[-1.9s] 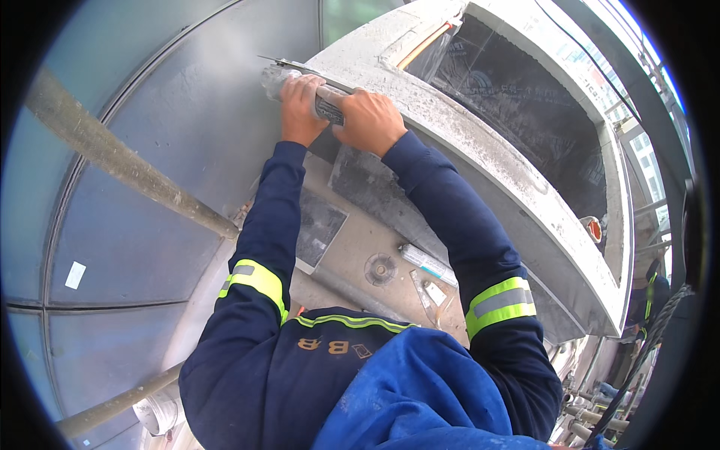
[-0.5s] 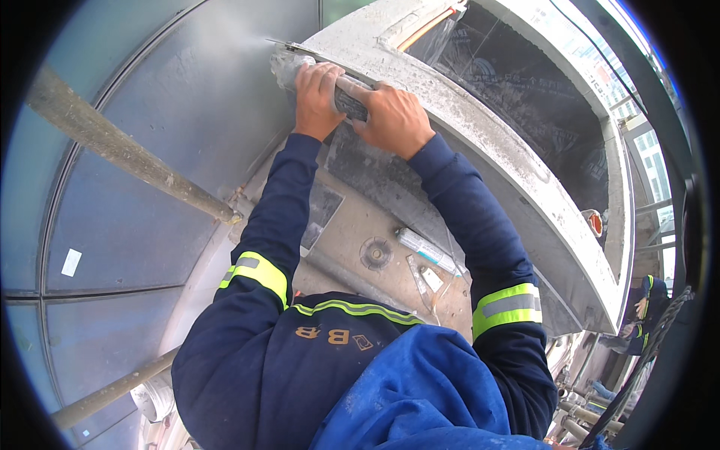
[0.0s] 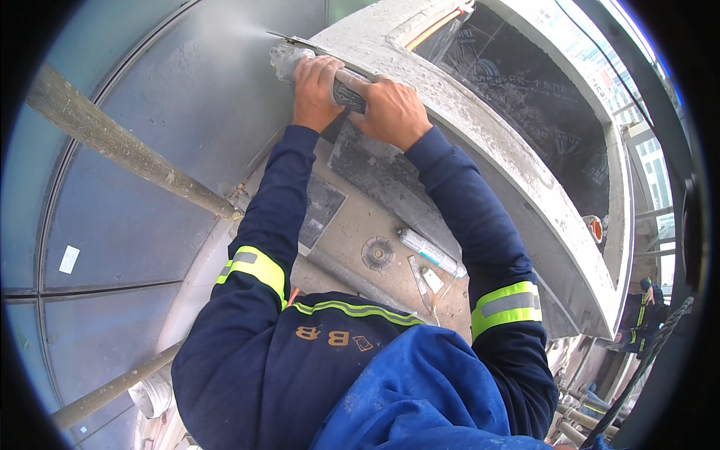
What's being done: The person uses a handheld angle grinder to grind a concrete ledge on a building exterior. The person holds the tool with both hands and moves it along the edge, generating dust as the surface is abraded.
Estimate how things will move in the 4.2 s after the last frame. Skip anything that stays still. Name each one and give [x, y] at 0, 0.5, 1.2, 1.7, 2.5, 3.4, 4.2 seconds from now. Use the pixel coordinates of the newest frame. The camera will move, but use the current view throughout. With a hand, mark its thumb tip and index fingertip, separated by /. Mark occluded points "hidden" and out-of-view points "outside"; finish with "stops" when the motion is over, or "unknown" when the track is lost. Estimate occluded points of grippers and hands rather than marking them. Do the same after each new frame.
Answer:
dusty gray angle grinder: [342, 85] [332, 79] [358, 97] [361, 99] [350, 93] [332, 80] [372, 102]
left hand: [342, 96]/[342, 64] [335, 89]/[333, 59] [358, 105]/[358, 72] [359, 107]/[362, 76] [351, 101]/[352, 69] [335, 91]/[333, 60] [368, 109]/[372, 80]
right hand: [363, 113]/[346, 79] [350, 106]/[338, 77] [374, 127]/[359, 82] [379, 130]/[363, 86] [371, 121]/[356, 84] [352, 107]/[337, 75] [389, 136]/[374, 93]

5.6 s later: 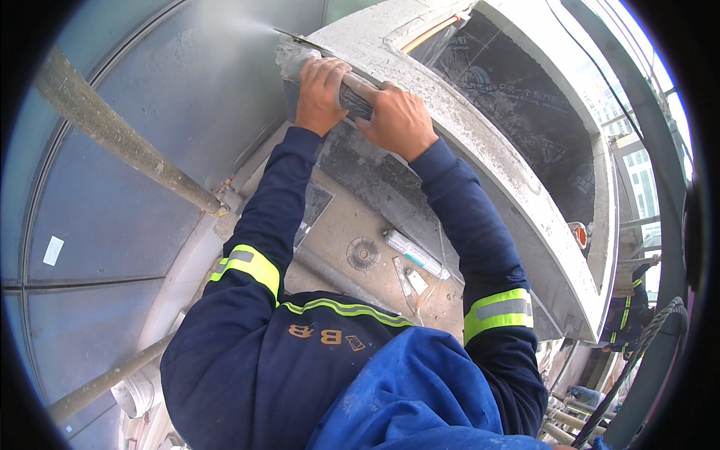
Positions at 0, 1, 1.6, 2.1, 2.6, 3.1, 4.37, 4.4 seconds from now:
dusty gray angle grinder: [349, 92] [354, 92] [378, 109] [373, 107] [365, 104] [354, 97] [361, 101] [361, 102]
left hand: [347, 98]/[349, 67] [352, 103]/[355, 70] [372, 114]/[378, 84] [372, 110]/[375, 82] [362, 109]/[367, 79] unknown
right hand: [365, 121]/[352, 81] [369, 123]/[356, 84] [390, 144]/[379, 99] [386, 142]/[376, 96] [379, 137]/[369, 94] [370, 129]/[357, 85] [374, 132]/[362, 89] [376, 135]/[365, 90]

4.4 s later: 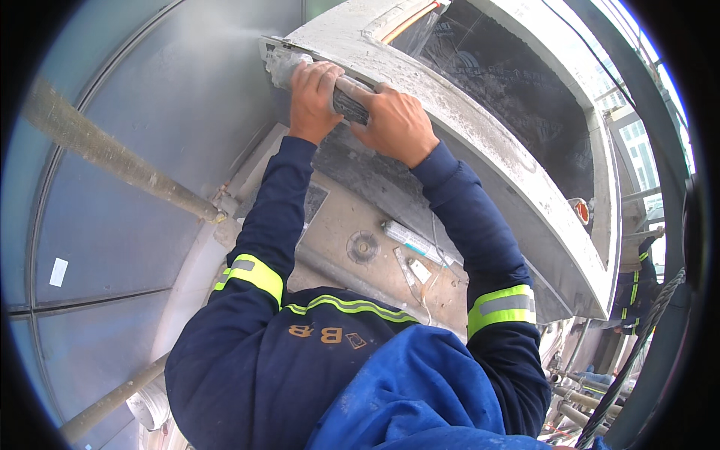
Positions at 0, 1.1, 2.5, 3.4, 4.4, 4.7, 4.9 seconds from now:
dusty gray angle grinder: [343, 94] [340, 91] [353, 99] [352, 93] [337, 87] [358, 96] [366, 100]
left hand: [343, 102]/[343, 71] [342, 98]/[342, 71] [352, 106]/[354, 73] [348, 101]/[350, 68] [335, 96]/[334, 61] [355, 106]/[356, 71] [363, 111]/[364, 76]
right hand: [361, 125]/[345, 83] [359, 121]/[348, 86] [371, 130]/[355, 89] [364, 123]/[353, 84] [350, 114]/[339, 79] [370, 127]/[359, 86] [380, 133]/[367, 91]

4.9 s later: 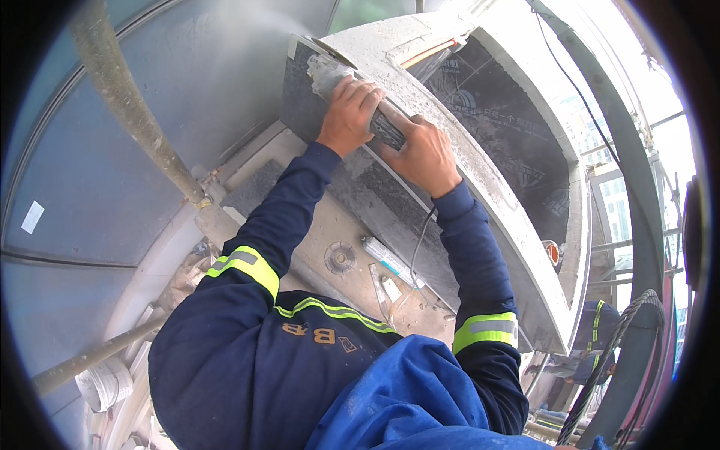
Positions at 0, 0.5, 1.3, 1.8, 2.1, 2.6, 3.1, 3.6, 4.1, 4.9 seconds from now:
dusty gray angle grinder: [380, 117] [382, 120] [362, 107] [364, 106] [378, 118] [387, 124] [379, 120] [373, 113] [361, 104] [387, 125]
left hand: [372, 127]/[384, 94] [373, 126]/[385, 98] [355, 113]/[366, 84] [355, 114]/[366, 84] [369, 128]/[381, 96] [378, 129]/[391, 105] [374, 123]/[383, 97] [366, 120]/[375, 92] [355, 112]/[364, 83] [380, 131]/[390, 104]
right hand: [387, 150]/[384, 109] [389, 155]/[384, 112] [372, 139]/[367, 99] [371, 137]/[367, 98] [386, 153]/[381, 111] [395, 162]/[392, 119] [389, 154]/[383, 110] [382, 148]/[377, 106] [371, 133]/[365, 96] [395, 163]/[391, 117]

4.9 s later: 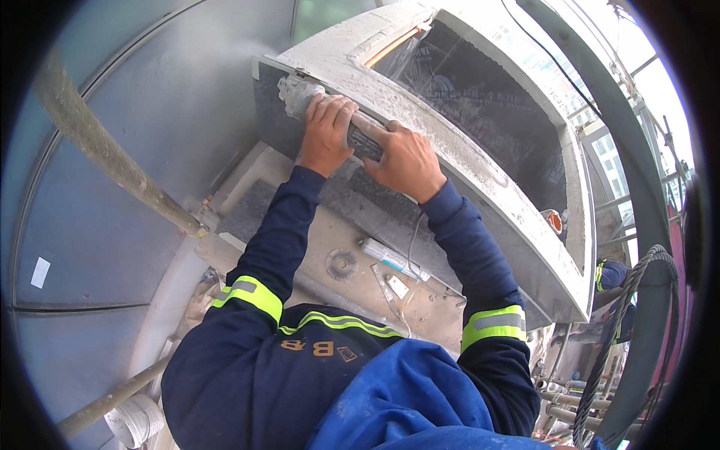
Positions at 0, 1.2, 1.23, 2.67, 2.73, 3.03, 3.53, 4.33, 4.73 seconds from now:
dusty gray angle grinder: [357, 127] [331, 114] [332, 114] [345, 121] [344, 119] [336, 114] [350, 123] [350, 124] [337, 114]
left hand: [352, 134]/[355, 106] [330, 123]/[332, 93] [330, 123]/[332, 93] [342, 129]/[345, 98] unknown
right hand: [370, 163]/[358, 119] [348, 143]/[335, 109] [348, 144]/[335, 110] [359, 150]/[346, 111] [358, 149]/[345, 110] [351, 143]/[337, 106] [364, 156]/[351, 116] [364, 154]/[351, 116] [352, 145]/[343, 113]

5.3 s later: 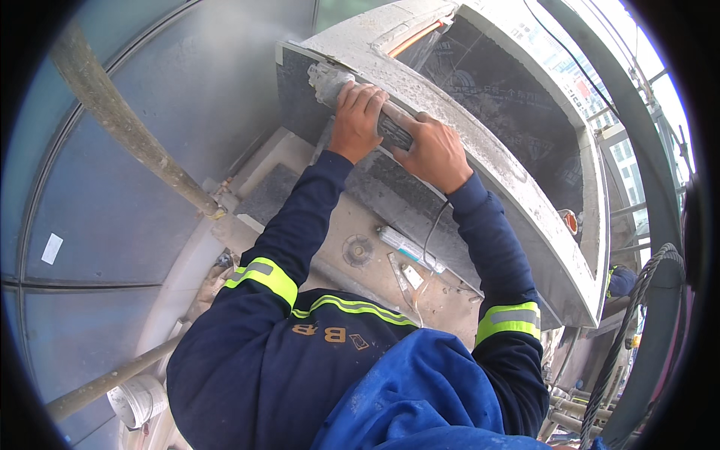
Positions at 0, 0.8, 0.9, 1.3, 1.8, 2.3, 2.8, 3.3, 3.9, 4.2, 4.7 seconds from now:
dusty gray angle grinder: [386, 117] [365, 104] [364, 102] [386, 116] [387, 119] [371, 107] [390, 120] [378, 115] [362, 103] [384, 117] [384, 117]
left hand: [380, 126]/[388, 96] [364, 113]/[367, 83] [362, 112]/[365, 81] [378, 126]/[385, 94] [383, 124]/[388, 96] [366, 116]/[371, 86] [383, 127]/[389, 97] [374, 122]/[381, 94] [359, 117]/[365, 85] [377, 125]/[386, 98] [378, 122]/[385, 97]
right hand: [400, 151]/[391, 115] [379, 132]/[370, 98] [378, 130]/[367, 96] [397, 148]/[387, 108] [401, 151]/[390, 111] [384, 137]/[374, 100] [400, 152]/[392, 112] [391, 148]/[384, 111] [379, 136]/[373, 105] [400, 151]/[390, 111] [398, 152]/[391, 111]

